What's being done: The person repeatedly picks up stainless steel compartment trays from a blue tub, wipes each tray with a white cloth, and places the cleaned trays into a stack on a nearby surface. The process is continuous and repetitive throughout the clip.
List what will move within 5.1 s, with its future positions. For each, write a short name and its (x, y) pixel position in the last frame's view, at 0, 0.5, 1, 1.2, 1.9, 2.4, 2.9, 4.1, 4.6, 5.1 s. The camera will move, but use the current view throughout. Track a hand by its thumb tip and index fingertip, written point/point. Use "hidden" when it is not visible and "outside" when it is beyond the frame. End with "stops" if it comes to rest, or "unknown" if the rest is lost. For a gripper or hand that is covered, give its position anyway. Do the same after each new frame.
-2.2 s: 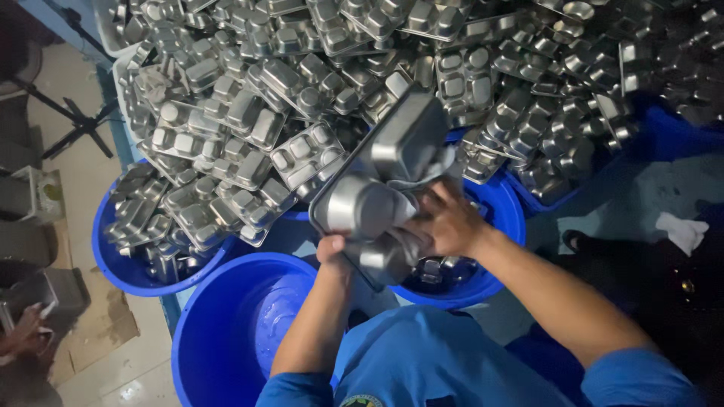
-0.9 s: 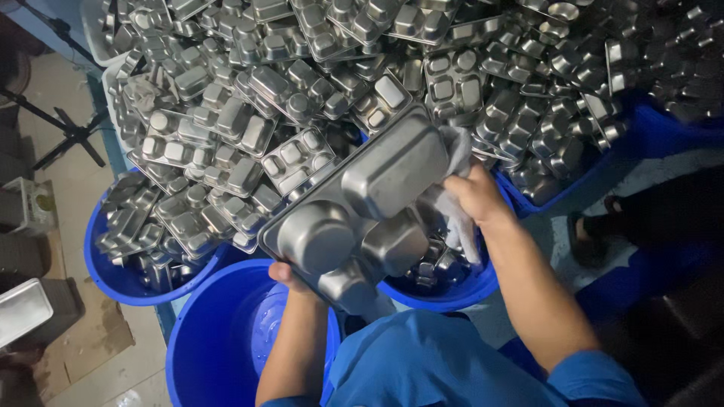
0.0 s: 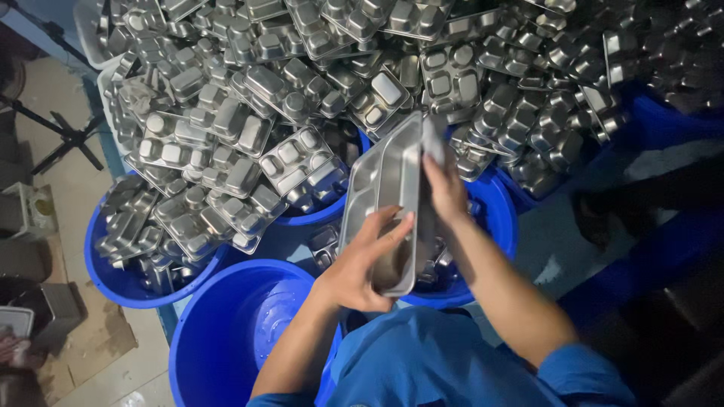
stainless steel compartment tray: (387, 203) (349, 191) (358, 207) (394, 231) (353, 189) (376, 215) (387, 187) (419, 236) (379, 227) (361, 224)
white cloth: (434, 141) (398, 200) (477, 163) (455, 140) (405, 246) (429, 218) (432, 221) (377, 215) (371, 202) (348, 271)
left hand: (390, 305)/(411, 220) (327, 252)/(337, 191) (279, 257)/(303, 204) (326, 268)/(357, 225) (384, 249)/(354, 177) (395, 302)/(434, 245) (349, 233)/(331, 207) (346, 230)/(374, 221) (349, 225)/(354, 204) (330, 253)/(335, 216)
right hand: (430, 152)/(430, 134) (401, 214)/(404, 179) (499, 164)/(474, 149) (478, 150)/(456, 124) (425, 228)/(408, 222) (425, 210)/(422, 197) (428, 199)/(430, 194) (385, 309)/(361, 249) (363, 251)/(363, 245) (352, 249)/(346, 246)

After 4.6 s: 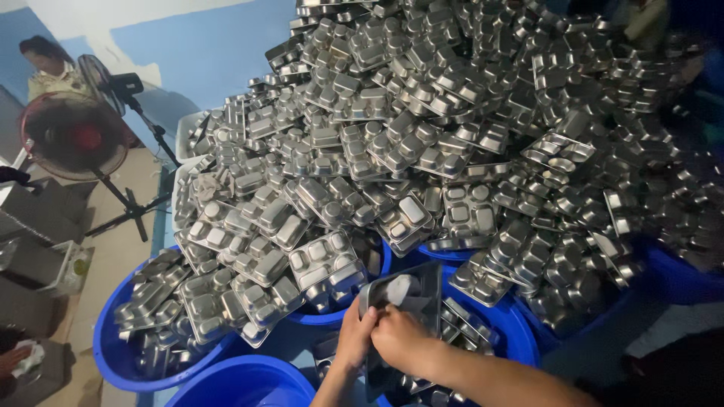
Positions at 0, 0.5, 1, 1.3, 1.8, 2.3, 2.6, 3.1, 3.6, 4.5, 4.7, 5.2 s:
stainless steel compartment tray: (402, 317) (384, 308) (388, 280) (407, 277) (400, 288) (395, 291) (381, 285) (394, 261) (468, 251) (488, 300) (568, 393) outside
white cloth: (396, 292) (367, 356) (415, 301) (399, 276) (409, 318) (436, 275) (418, 308) (409, 334) (407, 357) outside outside outside
left hand: (375, 308)/(380, 292) (357, 329)/(363, 298) (333, 301)/(354, 282) (363, 315)/(370, 280) (347, 341)/(357, 293) (359, 351)/(365, 294) (342, 323)/(340, 286) (364, 307)/(359, 273) (418, 316)/(408, 267) (382, 308)/(408, 287) (433, 366)/(470, 349) outside
right hand: (382, 339)/(383, 333) (373, 333)/(368, 330) (457, 274)/(444, 260) (377, 327)/(398, 267) (408, 311)/(404, 285) (417, 287)/(432, 252) (412, 331)/(418, 297) (410, 301)/(412, 290) (399, 360)/(398, 335) (434, 391)/(450, 369) outside outside

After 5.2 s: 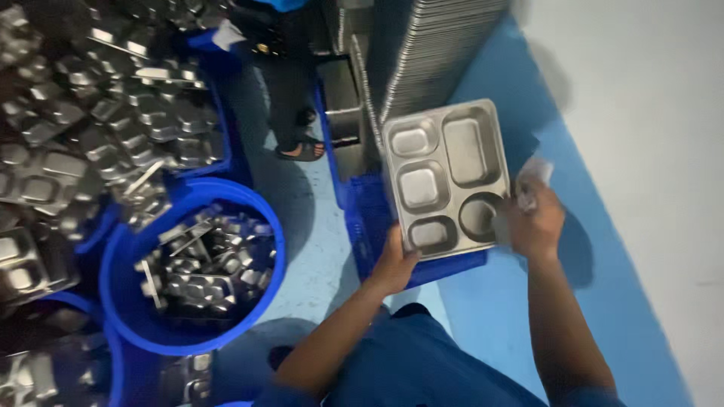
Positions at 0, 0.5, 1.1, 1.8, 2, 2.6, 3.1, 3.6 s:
stainless steel compartment tray: (447, 179) (450, 222) (450, 222) (450, 222) hidden hidden hidden hidden
white cloth: (532, 183) (451, 224) (231, 351) (185, 367) (183, 344) (187, 290) (211, 263) (258, 284)
left hand: (418, 255)/(401, 220) (386, 274)/(374, 238) (204, 383)/(216, 363) (180, 374)/(176, 352) (153, 388)/(146, 379) (173, 294)/(182, 294) (206, 267)/(219, 263) (168, 248)/(135, 257)
right hand: (514, 201)/(528, 182) (475, 244)/(468, 208) (259, 324)/(254, 314) (147, 364)/(147, 362) (166, 316)/(164, 308) (188, 284)/(191, 281) (225, 264)/(224, 261) (265, 274)/(271, 275)

